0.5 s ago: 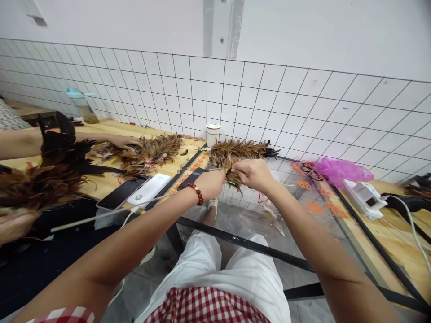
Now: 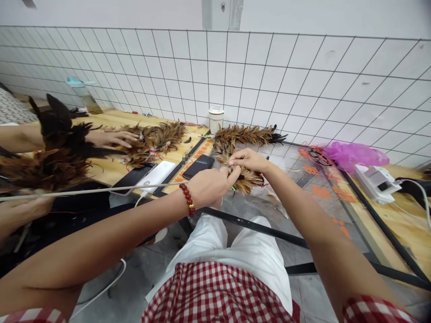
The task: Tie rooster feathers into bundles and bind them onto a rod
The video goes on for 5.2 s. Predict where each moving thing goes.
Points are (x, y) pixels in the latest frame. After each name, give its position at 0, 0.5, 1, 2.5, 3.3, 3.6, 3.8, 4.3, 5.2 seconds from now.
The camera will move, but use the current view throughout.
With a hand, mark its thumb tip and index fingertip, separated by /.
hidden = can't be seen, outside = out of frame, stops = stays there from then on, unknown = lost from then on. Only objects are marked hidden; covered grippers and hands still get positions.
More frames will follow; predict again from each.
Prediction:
thin rod with brown and black feather head: (234, 177) (224, 153) (210, 134) (219, 141) (231, 173) (235, 180) (236, 181) (201, 137) (226, 146)
red binding string: (264, 178) (266, 182) (232, 172) (254, 169) hidden hidden hidden (232, 168) (233, 178)
left hand: (225, 180)/(234, 171) (219, 164)/(216, 166) (210, 145)/(211, 146) (226, 148)/(220, 155) (229, 181)/(225, 178) (224, 184)/(226, 176) (223, 186)/(223, 180) (203, 147)/(199, 151) (228, 155)/(226, 159)
right hand: (228, 165)/(228, 168) (247, 165)/(248, 170) (246, 188)/(244, 192) (221, 160)/(221, 153) (230, 165)/(228, 168) (224, 167)/(225, 171) (224, 168)/(224, 171) (257, 177)/(258, 181) (235, 156)/(231, 158)

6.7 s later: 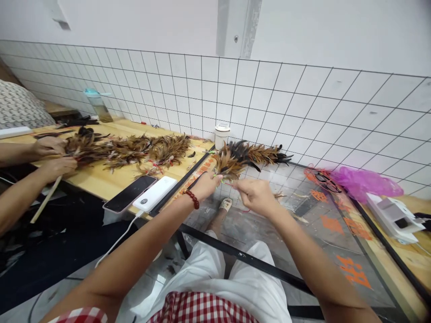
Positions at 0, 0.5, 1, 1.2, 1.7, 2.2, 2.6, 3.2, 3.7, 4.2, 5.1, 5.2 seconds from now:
thin rod with brown and black feather head: (224, 168) (240, 184) (235, 191) (222, 167) (220, 154) (253, 156) (268, 154) (272, 150) (258, 140) (248, 168) (250, 189) (241, 177)
red binding string: (230, 181) (243, 184) (254, 186) (258, 186) (261, 189) (265, 193) (266, 191) (269, 188) (260, 191) (272, 201) (258, 225) (256, 219)
small brown feather bundle: hidden hidden (233, 165) (234, 165) (236, 167) (284, 154) (282, 147) (286, 149) hidden hidden hidden hidden
left hand: (224, 176)/(219, 182) (233, 197)/(232, 189) (229, 198)/(226, 199) (218, 172)/(214, 180) (216, 159)/(215, 166) (251, 159)/(253, 164) (270, 158)/(268, 163) (279, 154)/(270, 160) (260, 142)/(252, 151) (242, 175)/(239, 175) (245, 202)/(240, 199) (243, 191)/(233, 193)
right hand: (239, 188)/(233, 190) (236, 172)/(231, 175) (252, 184)/(252, 186) (270, 188)/(271, 192) (236, 180)/(242, 183) (272, 171)/(271, 172) (269, 158)/(271, 159) (270, 159)/(273, 157) (259, 168)/(251, 162) (252, 175)/(249, 175) (244, 202)/(243, 211) (242, 200)/(239, 206)

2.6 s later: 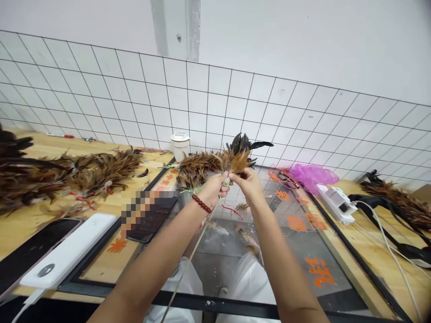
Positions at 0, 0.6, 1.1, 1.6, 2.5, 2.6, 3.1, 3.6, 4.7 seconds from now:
thin rod with brown and black feather head: (229, 167) (232, 163) (211, 158) (206, 191) (202, 231) (190, 214) (183, 195) (142, 196) (212, 192)
red binding string: (232, 211) (234, 208) (222, 219) (238, 227) (224, 265) (219, 259) (201, 218) (164, 230) hidden
small brown feather bundle: hidden hidden hidden hidden hidden hidden hidden (192, 185) (222, 189)
left hand: (232, 172)/(231, 177) (239, 168)/(232, 175) (213, 160)/(205, 172) (200, 200)/(195, 203) (193, 256)/(192, 246) (193, 235)/(183, 238) (183, 207)/(179, 213) (139, 208)/(139, 213) (212, 193)/(215, 200)
right hand: (229, 173)/(233, 173) (231, 174)/(235, 170) (217, 191)/(209, 183) (210, 200)/(208, 199) (203, 239)/(204, 249) (200, 238)/(197, 245) (210, 227)/(206, 230) (199, 213)/(199, 214) (217, 196)/(222, 197)

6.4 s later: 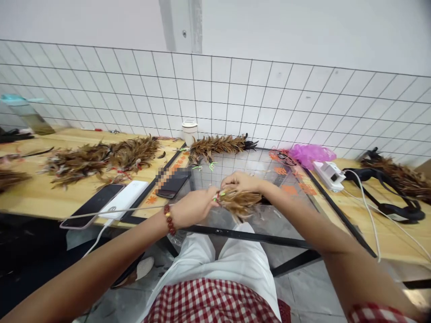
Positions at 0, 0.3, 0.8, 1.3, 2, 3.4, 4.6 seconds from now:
thin rod with brown and black feather head: (227, 198) (225, 191) (194, 152) (178, 156) (206, 157) (218, 188) (208, 152)
red binding string: (220, 175) (217, 173) (212, 171) (233, 175) hidden hidden (214, 169)
small brown feather bundle: (206, 158) (206, 158) (206, 158) (201, 155) (214, 152) hidden hidden
left hand: (217, 203)/(220, 196) (219, 197)/(226, 192) (197, 161)/(193, 165) (179, 164)/(176, 167) (208, 162)/(205, 169) (216, 193)/(212, 194) (207, 161)/(205, 165)

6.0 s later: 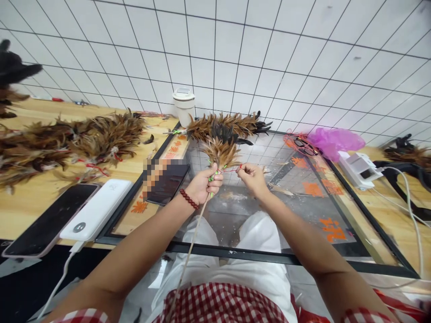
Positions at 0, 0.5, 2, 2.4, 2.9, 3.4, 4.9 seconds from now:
thin rod with brown and black feather head: (218, 160) (218, 158) (230, 144) (235, 142) (255, 148) (252, 142) (251, 144)
red binding string: (233, 168) (234, 167) (267, 150) (269, 151) hidden hidden (263, 166)
left hand: (217, 164)/(218, 171) (213, 161)/(215, 168) (225, 154)/(226, 157) (229, 155)/(229, 155) (248, 162)/(242, 156) (244, 164)/(240, 156) (246, 158)/(240, 161)
right hand: (239, 170)/(241, 175) (239, 167)/(242, 174) (298, 155)/(299, 156) (306, 158)/(306, 159) (253, 165)/(250, 157) (259, 158)/(262, 160) (273, 155)/(274, 148)

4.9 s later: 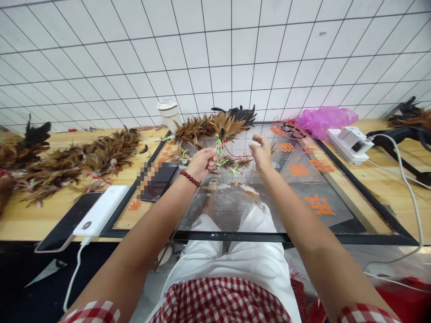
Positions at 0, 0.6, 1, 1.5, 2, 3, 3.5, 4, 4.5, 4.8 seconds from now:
thin rod with brown and black feather head: (222, 137) (219, 140) (208, 144) (207, 142) (217, 144) (216, 143) (213, 138) (212, 140) (247, 141) (263, 136)
red binding string: (237, 155) (232, 149) (247, 151) (252, 145) (246, 151) (252, 148) (242, 151) (215, 147) (246, 150) (252, 145)
left hand: (220, 150)/(214, 154) (217, 147)/(214, 153) (208, 150)/(205, 156) (207, 149)/(205, 153) (215, 155)/(212, 158) (208, 149)/(208, 159) (216, 157)/(213, 156) (216, 154)/(216, 155) (231, 175)/(234, 162) (222, 163)/(225, 156)
right hand: (249, 144)/(251, 137) (243, 141)/(243, 145) (262, 136)/(264, 139) (289, 136)/(288, 138) (261, 143)/(262, 139) (261, 139)/(260, 142) (245, 146)/(247, 141) (229, 153)/(232, 155) (243, 135)/(244, 142) (263, 124)/(257, 134)

